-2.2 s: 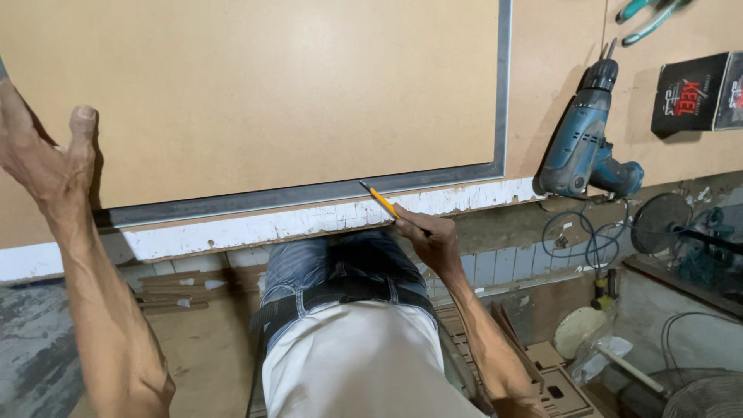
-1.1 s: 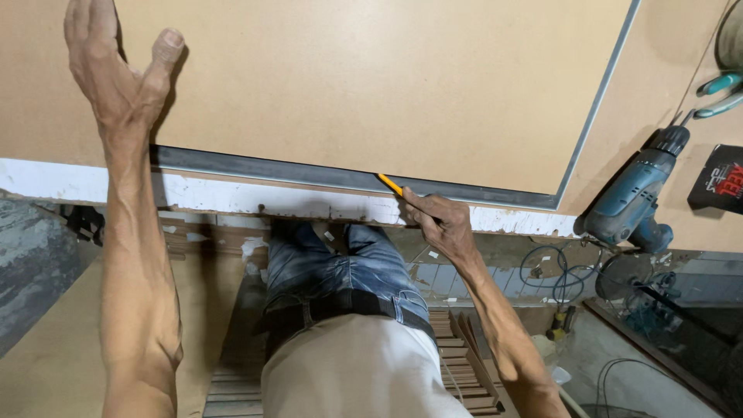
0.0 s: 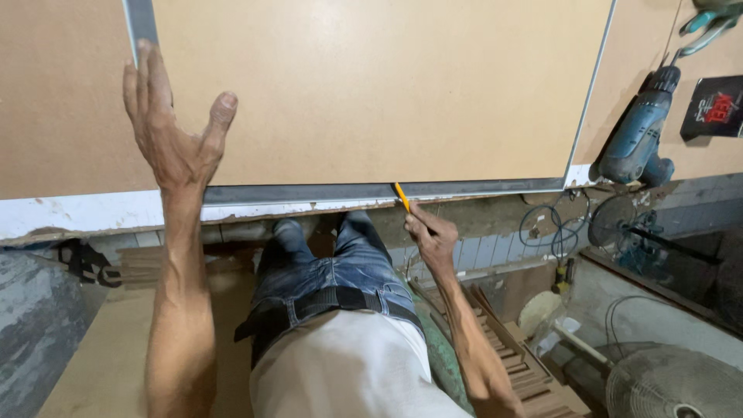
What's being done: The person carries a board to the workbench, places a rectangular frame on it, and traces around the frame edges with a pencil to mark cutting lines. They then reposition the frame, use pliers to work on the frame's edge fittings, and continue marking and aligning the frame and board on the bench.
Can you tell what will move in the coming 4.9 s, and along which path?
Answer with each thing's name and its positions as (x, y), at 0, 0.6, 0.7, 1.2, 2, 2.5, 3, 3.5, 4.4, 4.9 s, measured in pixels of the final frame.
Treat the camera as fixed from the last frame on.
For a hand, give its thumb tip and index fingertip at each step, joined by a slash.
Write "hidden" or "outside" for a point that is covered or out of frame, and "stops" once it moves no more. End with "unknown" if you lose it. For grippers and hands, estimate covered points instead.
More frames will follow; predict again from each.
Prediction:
tan backing board with black calligraphy face: (377, 64) (395, 60) (398, 56) (395, 56) (395, 56) (390, 47) (389, 44) (391, 56) (354, 57) (338, 45)
grey rectangular picture frame: (371, 190) (389, 181) (387, 181) (388, 180) (390, 181) (388, 181) (385, 182) (378, 187) stops
yellow tester screwdriver: (404, 200) (358, 194) (355, 192) (357, 190) (348, 186) (322, 181) (306, 182) (304, 181) (478, 206) (579, 194)
left hand: (236, 104)/(155, 55) (248, 184)/(184, 101) (247, 181)/(188, 101) (247, 179)/(188, 100) (246, 178)/(187, 100) (251, 176)/(186, 97) (248, 175)/(181, 94) (188, 139)/(215, 117) (159, 165)/(177, 102) (161, 113)/(182, 99)
right hand: (413, 219)/(413, 204) (377, 215)/(373, 197) (371, 214)/(368, 196) (374, 212)/(372, 195) (363, 204)/(356, 186) (344, 202)/(330, 182) (316, 204)/(315, 183) (328, 202)/(318, 185) (474, 222)/(481, 208) (567, 208)/(578, 190)

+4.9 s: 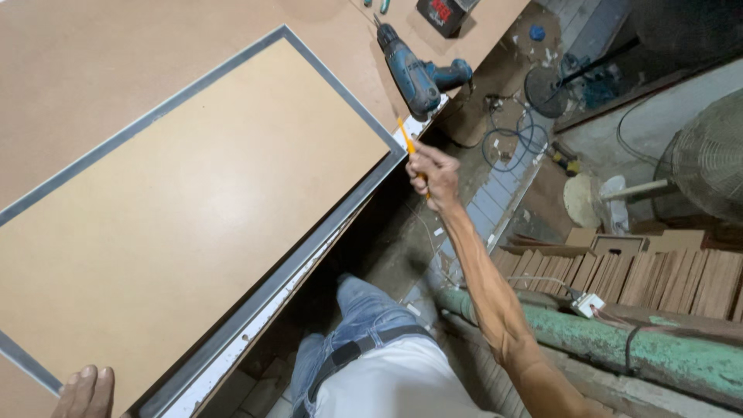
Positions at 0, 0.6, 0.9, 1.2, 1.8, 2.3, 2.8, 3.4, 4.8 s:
tan backing board with black calligraphy face: (192, 221) (188, 230) (201, 215) (218, 194) (225, 175) (219, 107) (80, 70) outside outside
grey rectangular picture frame: (279, 276) (279, 276) (279, 276) (279, 276) (279, 276) (279, 276) (279, 276) (279, 276) (166, 227)
yellow tester screwdriver: (409, 144) (391, 180) (397, 174) (387, 176) (381, 163) (380, 122) (395, 116) (333, 130) (351, 97)
left hand: (113, 376)/(115, 354) (98, 384)/(83, 362) unknown
right hand: (411, 159)/(407, 142) (405, 188)/(394, 183) (398, 182)/(385, 177) (391, 187)/(379, 182) (385, 176)/(376, 168) (392, 138)/(381, 131) (404, 134)/(396, 126) (357, 145)/(350, 131) (350, 114)/(350, 109)

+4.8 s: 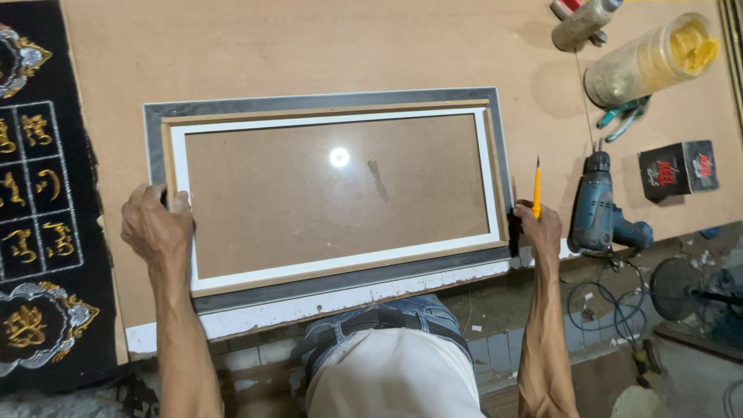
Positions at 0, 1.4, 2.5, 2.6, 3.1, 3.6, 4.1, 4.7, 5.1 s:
grey rectangular picture frame: (337, 192) (384, 170) stops
yellow tester screwdriver: (536, 195) (554, 189) stops
red-handled cutting pliers: (571, 14) (571, 14) (571, 14) (571, 14) (571, 14) (556, 14) (590, 94) (542, 217) (504, 229)
left hand: (186, 198)/(163, 186) (390, 190)/(387, 170) (410, 198)/(404, 184) (435, 213)/(430, 199) (480, 236)/(482, 219) (477, 245)/(486, 228) (505, 266)/(507, 230) (480, 249)/(480, 229) (521, 261)/(511, 265)
right hand: (519, 202)/(520, 198) (630, 177)/(626, 149) (599, 111)/(616, 123) (609, 114)/(611, 126) (624, 118)/(623, 110) (575, 40)/(587, 37) (612, 108)/(612, 103) (551, 206)/(540, 195) (501, 238)/(493, 215)

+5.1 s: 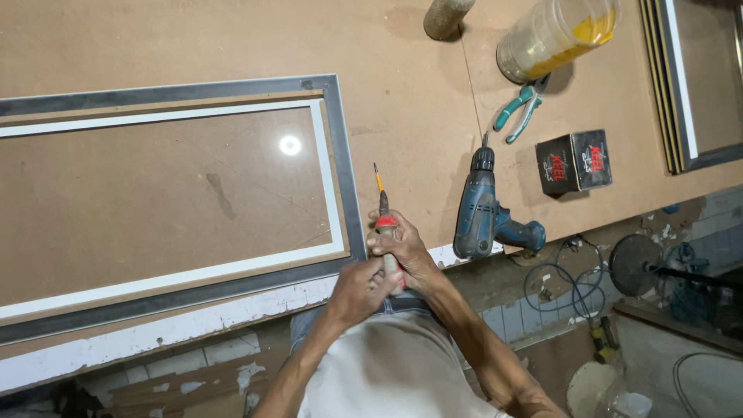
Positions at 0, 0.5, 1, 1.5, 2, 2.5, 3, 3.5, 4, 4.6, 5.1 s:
grey rectangular picture frame: (151, 195) (151, 195) (151, 195) (156, 216) (163, 215) (164, 214) (180, 198) (184, 190) (174, 192) (180, 194) (174, 192)
yellow tester screwdriver: (378, 182) (392, 184) (430, 179) stops
red-handled cutting pliers: (387, 235) (472, 222) (415, 202) (374, 213) (375, 215) (382, 214) (430, 175) (439, 143) (366, 145) (368, 146) (396, 148)
left hand: (391, 273)/(387, 275) (423, 224)/(400, 200) (361, 253)/(350, 239) (353, 237)/(344, 236) (354, 237)/(347, 241) (352, 236)/(349, 242) (356, 234)/(342, 229) (356, 230)/(341, 217) (347, 187)/(332, 175) stops
right hand: (374, 247)/(373, 221) (474, 234)/(459, 207) (421, 221)/(416, 214) (400, 217)/(385, 203) (397, 218)/(392, 202) (410, 224)/(412, 218) (455, 197)/(450, 180) (467, 167)/(457, 147) (400, 152)/(386, 139) (399, 158)/(398, 144) (429, 161)/(425, 154)

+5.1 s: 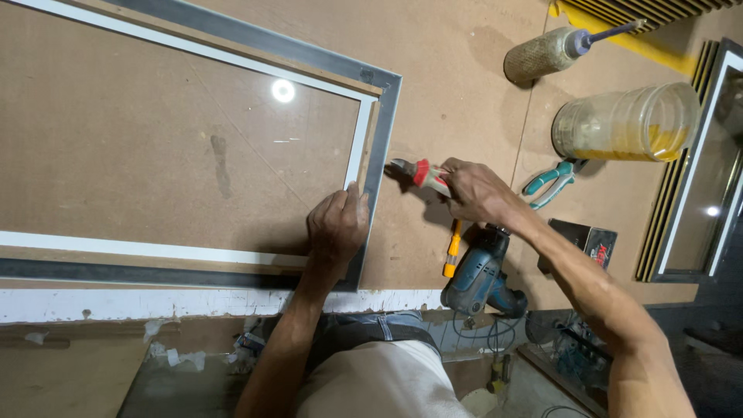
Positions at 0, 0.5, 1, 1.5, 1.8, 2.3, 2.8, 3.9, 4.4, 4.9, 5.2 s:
grey rectangular picture frame: (163, 142) (143, 138) (113, 136) (96, 149) (98, 145) (106, 147) (114, 144) (122, 154) (131, 161) (131, 156) (123, 140)
red-handled cutting pliers: (424, 175) (467, 177) (380, 106) (356, 120) (352, 118) (358, 121) (426, 206) (195, 73) (205, 81) (263, 79) (401, 232)
left hand: (363, 198)/(352, 182) (361, 170)/(364, 138) (343, 158)/(339, 135) (279, 63)/(282, 48) (279, 62)/(283, 52) (278, 59)/(280, 54) (183, 29)/(176, 6) outside outside outside outside
right hand: (450, 200)/(448, 192) (482, 210)/(486, 188) (395, 147)/(401, 137) (347, 165)/(369, 145) (350, 137)/(358, 134) (351, 159)/(347, 144) (434, 212)/(421, 199) (194, 124)/(211, 91) (195, 125)/(213, 114) (257, 122)/(264, 97) (412, 218)/(406, 194)

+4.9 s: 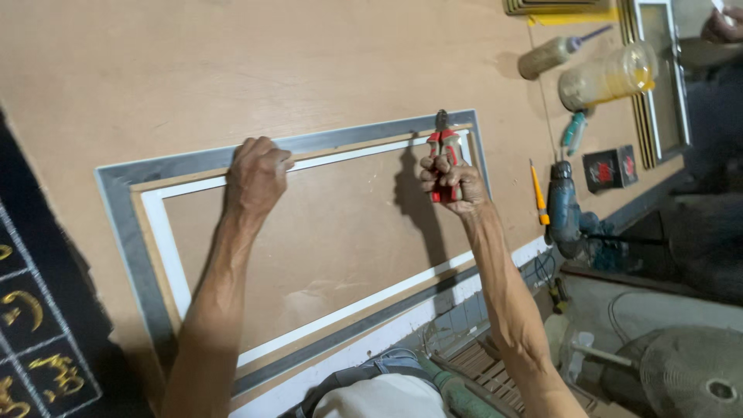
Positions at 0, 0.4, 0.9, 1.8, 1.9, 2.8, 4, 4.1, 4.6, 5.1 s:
grey rectangular picture frame: (325, 244) (314, 236) (314, 228) (346, 236) (349, 237) (354, 235) (296, 225) (295, 223) (346, 225) (353, 217)
red-handled cutting pliers: (442, 153) (520, 208) (525, 220) (247, 190) (246, 188) (246, 202) (522, 212) (522, 212) (483, 207) (220, 208)
left hand: (293, 154)/(294, 150) (281, 162)/(283, 155) (153, 248)/(150, 236) (172, 163)/(180, 155) (173, 165)/(179, 156) (178, 166)/(187, 158) (187, 173)/(180, 177) (184, 173)/(179, 178) (124, 141)/(106, 129) (177, 220)/(172, 220)
right hand: (450, 179)/(446, 163) (523, 196)/(511, 183) (532, 224)/(525, 196) (258, 231)/(258, 198) (263, 227)/(260, 196) (258, 232)/(247, 220) (514, 218)/(519, 229) (517, 227)/(517, 226) (471, 228)/(459, 216) (255, 227)/(235, 206)

